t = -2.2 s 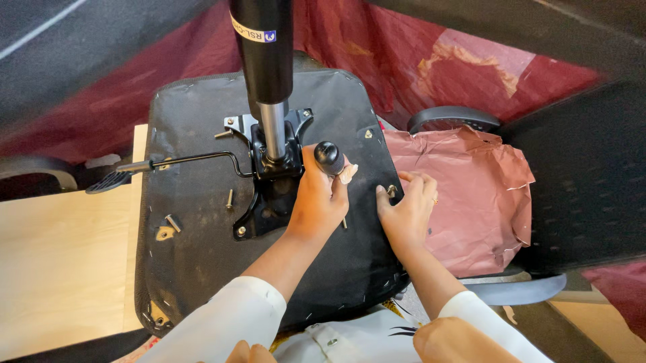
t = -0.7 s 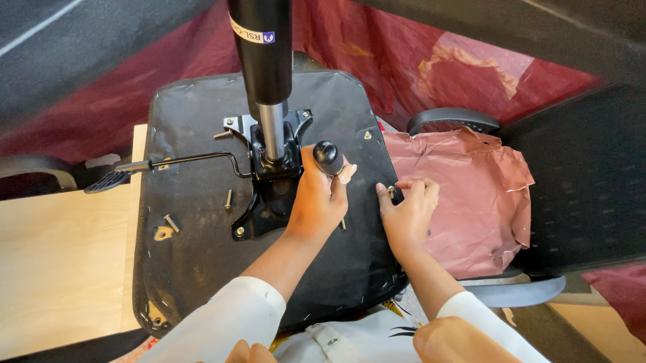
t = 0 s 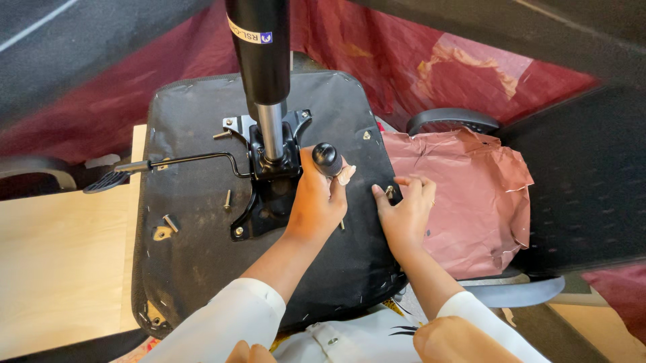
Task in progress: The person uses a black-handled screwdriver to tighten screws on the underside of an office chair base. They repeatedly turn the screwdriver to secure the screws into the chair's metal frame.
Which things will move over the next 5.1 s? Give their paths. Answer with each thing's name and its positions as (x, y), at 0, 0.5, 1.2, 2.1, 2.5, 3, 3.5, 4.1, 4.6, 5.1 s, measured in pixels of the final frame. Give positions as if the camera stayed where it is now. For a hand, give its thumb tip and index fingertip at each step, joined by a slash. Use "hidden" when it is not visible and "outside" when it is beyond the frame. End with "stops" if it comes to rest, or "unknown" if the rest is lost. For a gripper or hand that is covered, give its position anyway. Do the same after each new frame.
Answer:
black-handled screwdriver: (326, 159) (329, 161) (328, 162) (325, 159) (326, 155) (329, 154) (346, 135) (357, 113) (353, 88) (352, 88)
metal screw: (390, 192) (388, 190) (389, 189) (357, 194) (335, 216) (327, 212) stops
black star-shaped chair base: (96, 42) (96, 42) (96, 42) (96, 42) (96, 42) (96, 42) outside outside outside outside
left hand: (350, 167)/(332, 158) (353, 168)/(335, 158) (351, 170)/(336, 161) (349, 168)/(332, 158) (349, 168)/(331, 152) (352, 156)/(339, 143) (370, 137)/(354, 124) (379, 112)/(364, 102) (376, 94)/(357, 79) (373, 97)/(356, 80)
right hand: (380, 190)/(396, 184) (384, 191)/(393, 190) (384, 190)/(393, 191) (360, 202)/(357, 191) (339, 211)/(332, 196) (342, 191)/(348, 175) (417, 94)/(499, 55) (430, 74)/outside (446, 65)/outside (408, 88)/(466, 17)

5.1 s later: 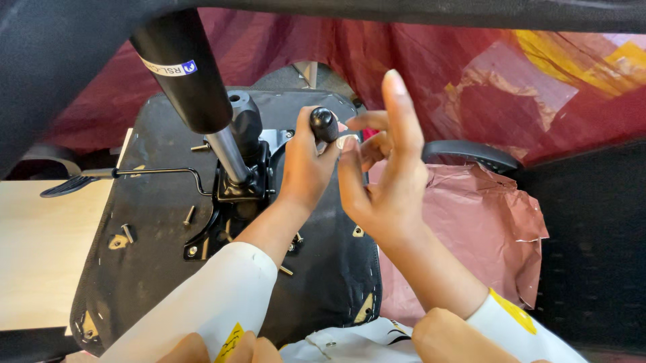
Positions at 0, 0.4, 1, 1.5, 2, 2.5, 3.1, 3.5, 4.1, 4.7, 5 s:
black-handled screwdriver: (324, 126) (335, 118) (348, 131) (352, 124) (357, 123) (361, 119) (358, 113) (361, 109) (364, 111) (367, 111) (370, 113)
left hand: (346, 137)/(329, 118) (363, 131)/(341, 111) (374, 145)/(357, 123) (375, 139)/(352, 115) (363, 142)/(356, 112) (381, 138)/(362, 112) (377, 126)/(353, 98) (378, 123)/(373, 84) (383, 124)/(375, 93) (387, 124)/(378, 91) (389, 128)/(380, 95)
right hand: (356, 147)/(404, 89) (365, 178)/(365, 164) (356, 158)/(361, 150) (361, 165)/(359, 166) (360, 166)/(357, 163) (359, 163)/(356, 159) (358, 160)/(358, 156) (360, 167)/(355, 159) (359, 163)/(354, 156) (358, 165)/(353, 155) (351, 163)/(350, 156)

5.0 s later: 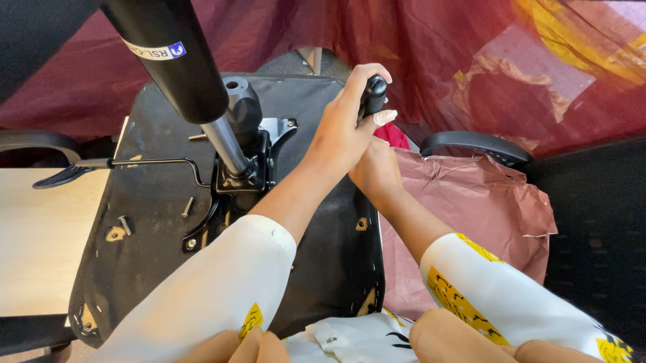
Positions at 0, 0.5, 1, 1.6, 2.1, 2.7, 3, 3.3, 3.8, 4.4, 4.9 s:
black-handled screwdriver: (372, 98) (364, 96) (364, 97) (349, 96) (364, 93) (347, 96) (353, 102) (362, 107) (360, 112) (360, 108) (353, 120)
left hand: (392, 114)/(383, 77) (387, 110)/(365, 71) (377, 115)/(385, 75) (381, 115)/(342, 84) (376, 116)/(372, 79) (379, 108)/(332, 85) (370, 108)/(372, 64) (379, 126)/(364, 92) (383, 131)/(373, 97) (379, 120)/(372, 82) (377, 131)/(378, 85)
right hand: (352, 151)/(351, 144) (357, 132)/(363, 124) (358, 137)/(361, 130) (353, 139)/(359, 137) (358, 140)/(358, 131) (341, 134)/(358, 114) (345, 135)/(352, 117) (350, 136)/(355, 113) (348, 140)/(356, 107) (352, 135)/(363, 109) (342, 145)/(350, 112)

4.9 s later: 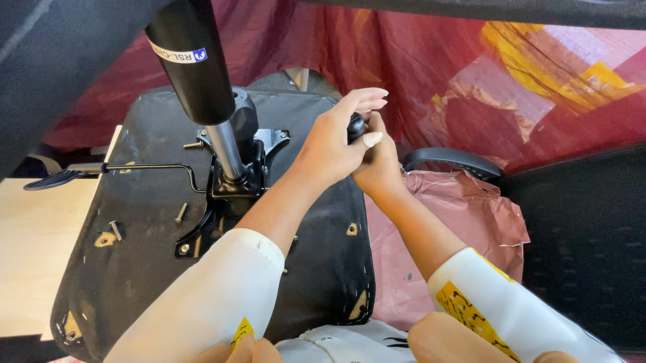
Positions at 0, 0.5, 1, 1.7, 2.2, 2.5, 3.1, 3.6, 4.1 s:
black-handled screwdriver: (355, 126) (317, 111) (334, 110) (350, 114) (352, 116) (340, 108) (366, 117) (369, 118) (364, 115)
left hand: (380, 135)/(381, 93) (354, 102)/(336, 97) (365, 106)/(345, 105) (376, 107)/(355, 106) (366, 114)/(357, 107) (351, 125)/(339, 85) (373, 134)/(372, 97) (378, 133)/(372, 100) (385, 132)/(374, 92)
right hand: (343, 150)/(351, 119) (340, 157)/(355, 152) (337, 154)/(358, 152) (348, 159)/(364, 153) (346, 161)/(357, 157) (352, 161)/(352, 154) (348, 160)/(348, 147) (345, 159)/(353, 140) (358, 165)/(352, 145)

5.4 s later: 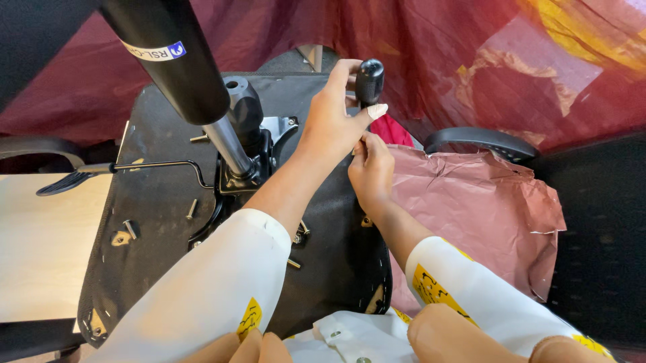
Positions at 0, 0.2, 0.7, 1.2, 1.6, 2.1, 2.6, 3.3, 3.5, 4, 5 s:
black-handled screwdriver: (368, 89) (362, 90) (364, 89) (355, 91) (362, 85) (353, 90) (360, 90) (357, 92) (346, 94) (332, 103) (325, 104)
left hand: (383, 109)/(365, 70) (382, 107)/(362, 72) (384, 107)/(363, 69) (385, 106)/(366, 76) (380, 105)/(359, 68) (379, 105)/(361, 74) (374, 113)/(358, 75) (377, 119)/(356, 90) (369, 111)/(346, 83) (355, 117)/(331, 105) (351, 113)/(329, 101)
right hand: (357, 144)/(358, 136) (356, 142)/(362, 137) (356, 145)/(362, 139) (353, 144)/(360, 139) (353, 146)/(355, 133) (354, 143)/(354, 135) (357, 145)/(355, 137) (350, 147)/(358, 136) (349, 149)/(362, 146) (347, 149)/(363, 152) (349, 151)/(357, 141)

